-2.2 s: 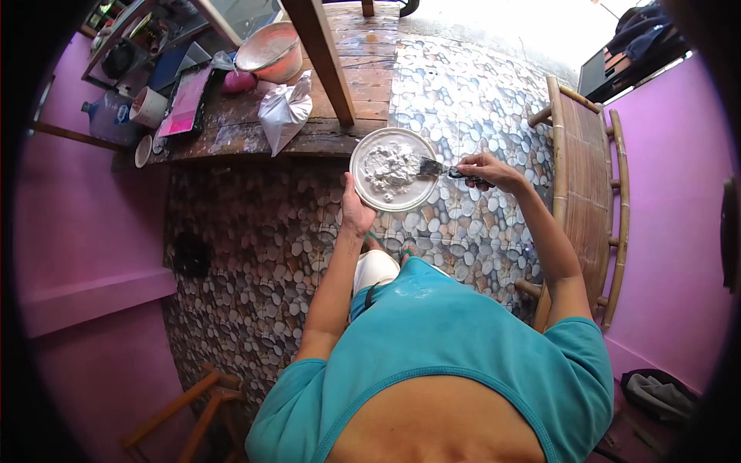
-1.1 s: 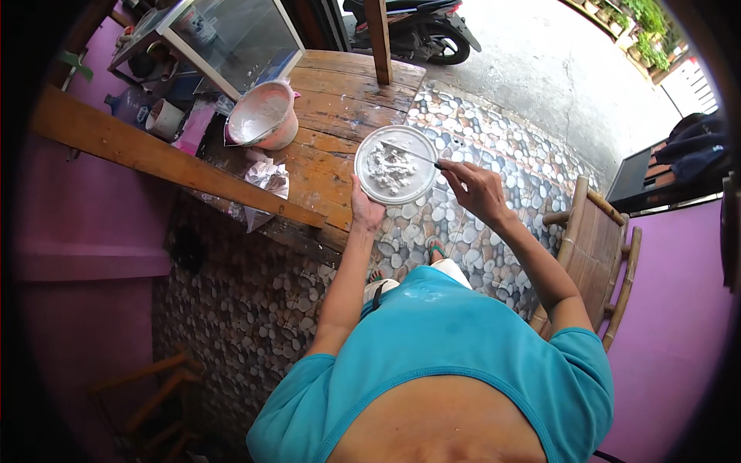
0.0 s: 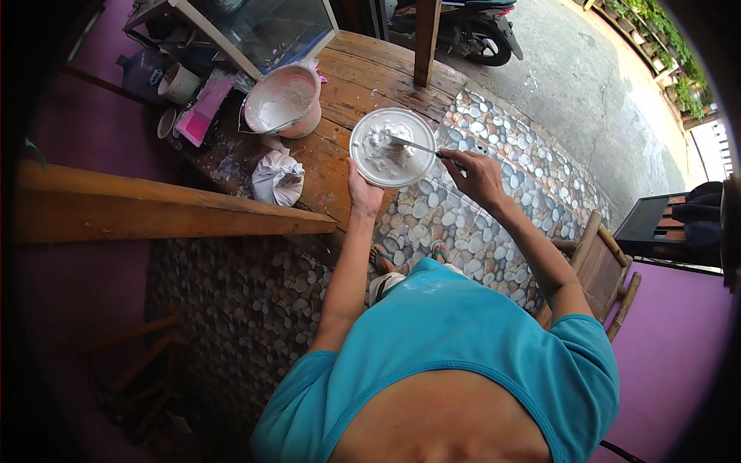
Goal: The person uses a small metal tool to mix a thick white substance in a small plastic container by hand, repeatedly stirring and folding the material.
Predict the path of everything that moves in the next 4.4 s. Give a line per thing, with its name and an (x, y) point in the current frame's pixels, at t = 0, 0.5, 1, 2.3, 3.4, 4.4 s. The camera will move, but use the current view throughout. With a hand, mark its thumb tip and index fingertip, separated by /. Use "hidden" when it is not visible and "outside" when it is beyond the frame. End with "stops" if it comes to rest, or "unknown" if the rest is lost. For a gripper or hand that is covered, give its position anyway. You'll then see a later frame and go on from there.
metal putty knife with black handle: (425, 149) (428, 128) (411, 139) (391, 147) (425, 174) (426, 178)
right hand: (449, 163)/(442, 153) (449, 136)/(446, 129) (429, 138)/(438, 141) (406, 144)/(413, 145) (452, 188)/(443, 180) (447, 191)/(441, 184)

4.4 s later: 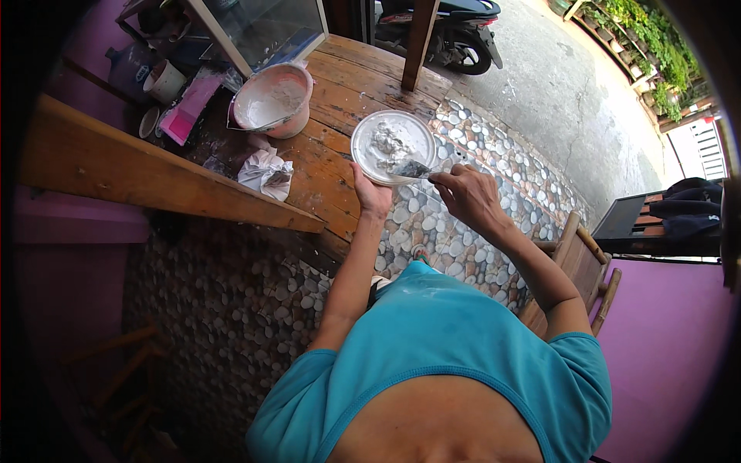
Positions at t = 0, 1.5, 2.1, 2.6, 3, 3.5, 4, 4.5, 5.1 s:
round white plastic lid with paste: (394, 147) (396, 153) (386, 148) (386, 149) (381, 156) (393, 172) (394, 171) (390, 156) (383, 155)
metal putty knife with black handle: (421, 172) (417, 149) (423, 160) (427, 167) (436, 141) (442, 160) (433, 161) (429, 158) (414, 149)
left hand: (350, 160)/(370, 143) (350, 164)/(370, 149) (340, 160)/(360, 146) (341, 158)/(361, 146) (334, 163)/(354, 151) (348, 168)/(369, 160) (349, 166)/(371, 159) (343, 160)/(366, 149) (340, 162)/(360, 148)
right hand: (443, 185)/(436, 178) (436, 163)/(429, 156) (446, 175)/(441, 169) (449, 182)/(445, 174) (463, 146)/(459, 145) (462, 153)/(460, 164) (454, 167)/(447, 160) (455, 172)/(450, 160) (437, 161)/(435, 153)

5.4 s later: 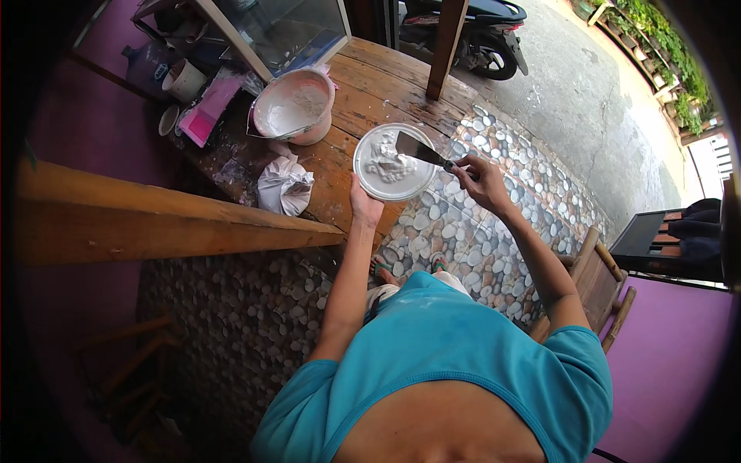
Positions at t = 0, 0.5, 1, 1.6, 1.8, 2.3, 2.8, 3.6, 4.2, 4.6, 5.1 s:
round white plastic lid with paste: (395, 162) (376, 116) (370, 120) (364, 124) (360, 126) (358, 124) (360, 121) (363, 116) (364, 118) (367, 120) (371, 113)
metal putty knife with black handle: (431, 156) (420, 125) (438, 112) (412, 106) (408, 105) (422, 122) (420, 120) (410, 107) (424, 112) (428, 124) (429, 108)
left hand: (353, 171)/(373, 156) (337, 136)/(350, 119) unknown
right hand: (454, 169)/(457, 166) (451, 146)/(446, 137) (469, 123)/(456, 116) (445, 110)/(443, 109) (441, 112)/(436, 116) (455, 133)/(445, 127) (453, 134)/(445, 127) (442, 114)/(438, 122) (457, 119)/(455, 127) (462, 130)/(461, 138) (458, 126)/(455, 113)

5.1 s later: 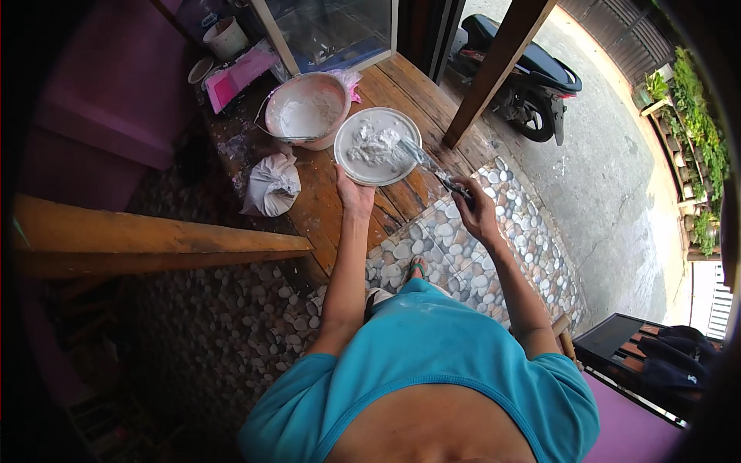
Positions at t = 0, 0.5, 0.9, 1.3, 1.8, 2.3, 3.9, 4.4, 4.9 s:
round white plastic lid with paste: (377, 146) (376, 147) (387, 157) (391, 155) (396, 152) (399, 158) (401, 172) (407, 184) (403, 183)
metal putty knife with black handle: (432, 166) (465, 155) (461, 155) (452, 148) (436, 164) (455, 151) (443, 179) (441, 190) (438, 190)
right hand: (454, 194)/(456, 180) (493, 174)/(487, 167) (491, 155)/(483, 152) (474, 151)/(466, 148) (460, 164)/(460, 166) (475, 147)/(474, 146) (459, 189)/(458, 181) (456, 198)/(455, 189) (457, 201)/(456, 192)

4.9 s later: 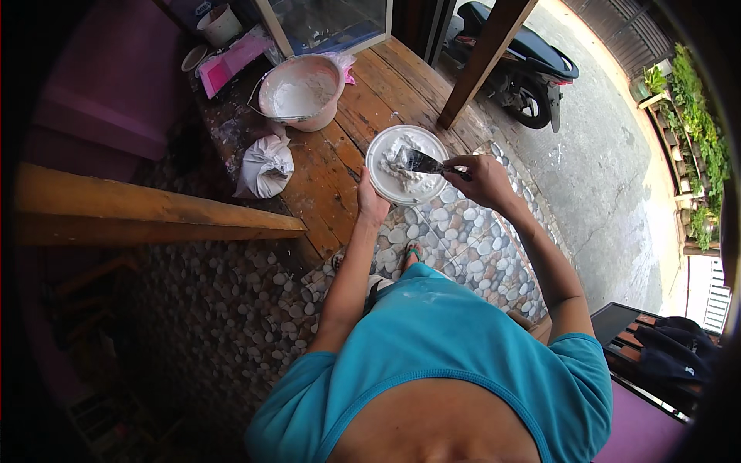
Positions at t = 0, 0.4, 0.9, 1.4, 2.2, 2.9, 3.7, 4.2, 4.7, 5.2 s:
round white plastic lid with paste: (399, 162) (397, 160) (408, 166) (405, 161) (405, 191) (395, 170) (417, 214) (402, 176) (390, 163) (394, 172)
metal putty knife with black handle: (434, 167) (447, 179) (430, 158) (440, 164) (446, 160) (433, 167) (437, 159) (414, 165) (430, 154) (430, 166)
right hand: (454, 178)/(453, 169) (466, 188)/(465, 178) (456, 178)/(451, 160) (469, 178)/(464, 161) (466, 157)/(458, 151) (471, 175)/(456, 161) (454, 138)/(449, 139) (442, 159)/(427, 158) (471, 167)/(459, 158) (458, 169)/(454, 165)

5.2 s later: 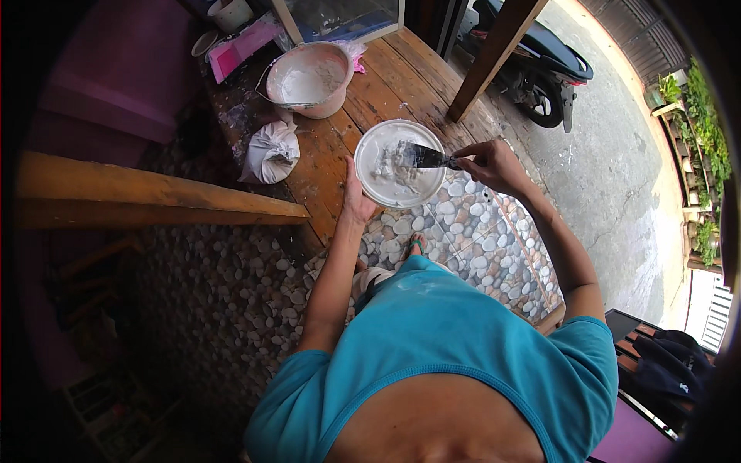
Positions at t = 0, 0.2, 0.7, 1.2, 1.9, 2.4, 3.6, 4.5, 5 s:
round white plastic lid with paste: (399, 163) (400, 166) (402, 168) (400, 170) (394, 168) hidden (399, 159) (400, 180) (402, 180)
metal putty knife with black handle: (435, 159) (434, 157) (430, 168) (422, 179) (432, 163) (421, 166) (429, 163) (456, 156) (427, 163)
right hand: (463, 163)/(460, 159) (459, 164)/(457, 160) (452, 170)/(453, 166) (446, 179)/(445, 174) (453, 174)/(450, 165) (455, 181)/(447, 168) (460, 185)/(448, 168) (484, 156)/(477, 147) (456, 161)/(441, 152)

